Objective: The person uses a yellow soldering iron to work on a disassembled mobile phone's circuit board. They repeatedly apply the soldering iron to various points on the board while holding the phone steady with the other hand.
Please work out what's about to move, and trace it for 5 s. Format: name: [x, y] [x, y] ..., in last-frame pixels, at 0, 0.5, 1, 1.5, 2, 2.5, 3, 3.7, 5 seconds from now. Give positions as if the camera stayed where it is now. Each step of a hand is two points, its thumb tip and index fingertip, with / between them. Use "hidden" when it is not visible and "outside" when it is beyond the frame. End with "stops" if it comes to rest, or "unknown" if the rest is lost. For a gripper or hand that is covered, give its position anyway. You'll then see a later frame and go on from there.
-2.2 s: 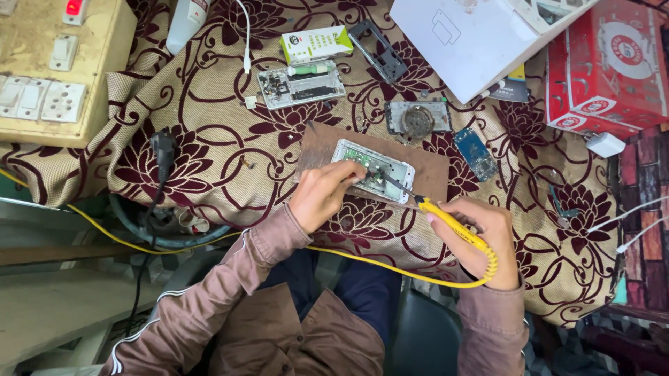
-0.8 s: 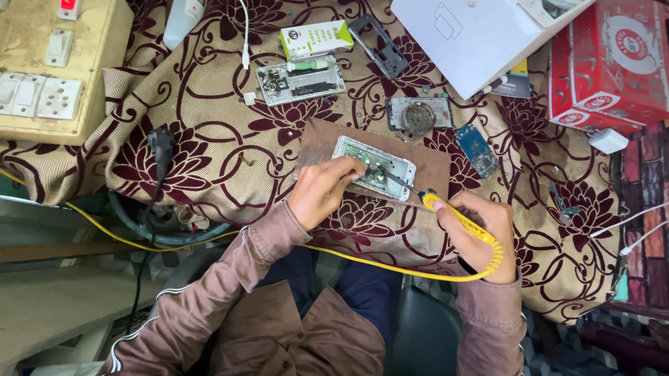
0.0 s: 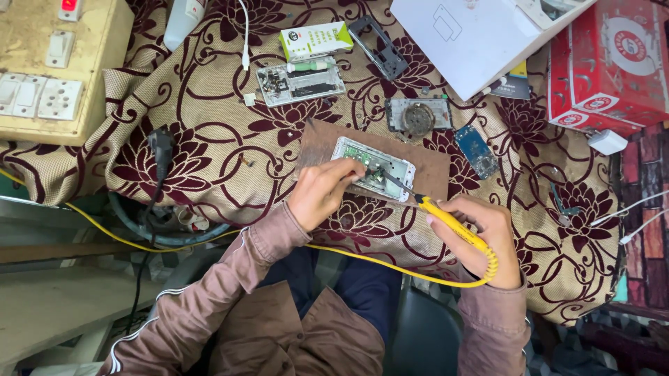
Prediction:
right hand: [433, 221]/[437, 211] [436, 208]/[446, 229] [429, 216]/[433, 216] [441, 203]/[444, 219] [434, 212]/[434, 213] [450, 197]/[455, 219] [450, 206]/[449, 205] [440, 211]/[441, 204] [433, 213]/[439, 219]

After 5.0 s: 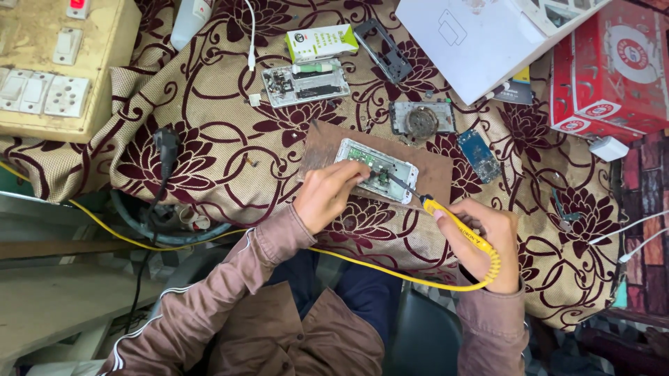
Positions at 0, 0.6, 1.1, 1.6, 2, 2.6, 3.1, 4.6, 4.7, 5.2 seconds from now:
yellow soldering iron: [439, 211] [445, 210] [448, 207] [451, 205] [437, 201] [445, 208] stops
right hand: [438, 217]/[444, 223] [448, 214]/[446, 215] [451, 214]/[447, 214] [454, 208]/[452, 208] [438, 206]/[440, 204] [446, 214]/[446, 212] [448, 214]/[449, 210] [447, 215]/[448, 220] stops

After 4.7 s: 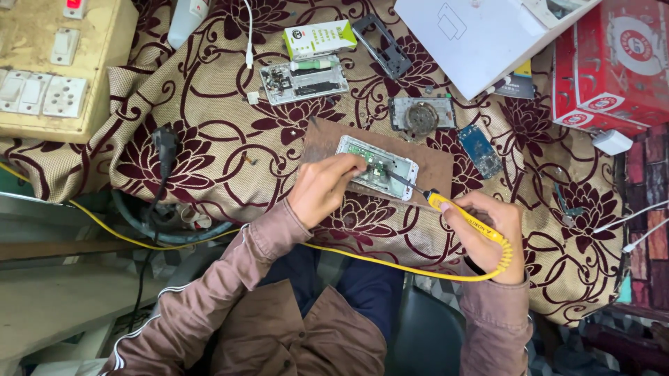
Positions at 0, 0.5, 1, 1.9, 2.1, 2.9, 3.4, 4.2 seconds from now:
right hand: [444, 210]/[445, 215] [445, 210]/[444, 217] [451, 207]/[449, 217] [445, 209]/[446, 217] [441, 211]/[443, 216] [452, 206]/[448, 210] [444, 216]/[443, 210] [459, 203]/[456, 218]

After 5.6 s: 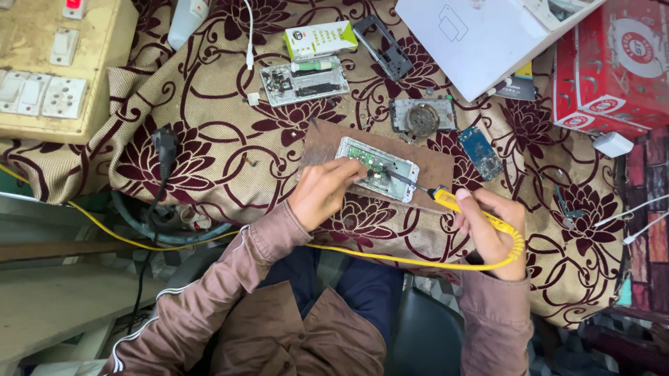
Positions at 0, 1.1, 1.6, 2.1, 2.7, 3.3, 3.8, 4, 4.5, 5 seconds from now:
yellow soldering iron: [452, 202] [439, 207] [442, 204] [444, 207] [449, 204] [445, 206] [449, 203] [440, 201] [437, 200] [441, 207]
right hand: [458, 198]/[455, 219] [441, 213]/[442, 222] [448, 206]/[449, 227] [449, 208]/[449, 212] [458, 201]/[455, 218] [446, 211]/[446, 216] [455, 204]/[458, 218] [446, 209]/[451, 213] stops

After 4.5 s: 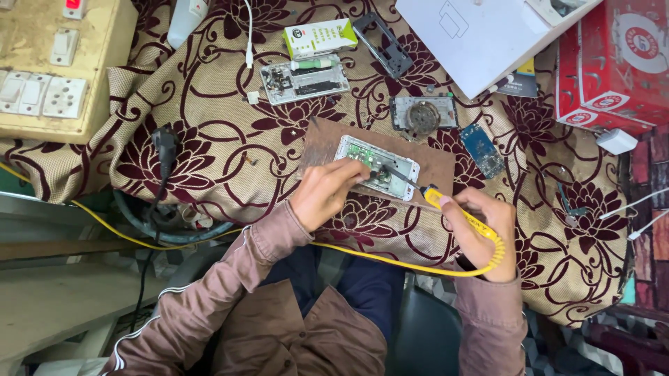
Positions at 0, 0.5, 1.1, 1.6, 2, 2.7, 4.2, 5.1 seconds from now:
yellow soldering iron: [439, 201] [443, 207] [423, 215] [427, 218] [425, 218] [429, 215] [436, 213] [438, 212]
small black hand tool: hidden hidden hidden [357, 175] [353, 173] [343, 170] [352, 173] [355, 166]
right hand: [444, 206]/[444, 219] [447, 209]/[450, 222] [417, 220]/[424, 218] [422, 225]/[430, 220] [422, 224]/[431, 220] [425, 218]/[434, 215] [435, 217]/[442, 214] [438, 215]/[445, 215]

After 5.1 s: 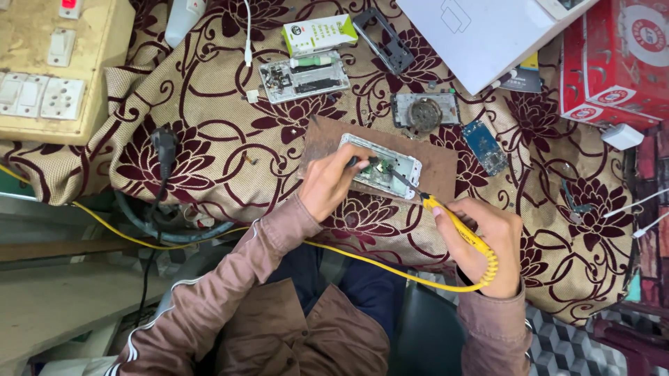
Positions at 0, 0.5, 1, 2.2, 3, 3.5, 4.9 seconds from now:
yellow soldering iron: [439, 208] [440, 209] [440, 208] [438, 211] [452, 208] [463, 202] [463, 202]
small black hand tool: [354, 161] [355, 166] [359, 157] [363, 166] stops
right hand: [439, 211]/[447, 211] [438, 211]/[445, 212] [438, 211]/[446, 211] [435, 216]/[442, 218] [452, 220]/[450, 221] [475, 199]/[473, 218] [473, 199]/[469, 217]

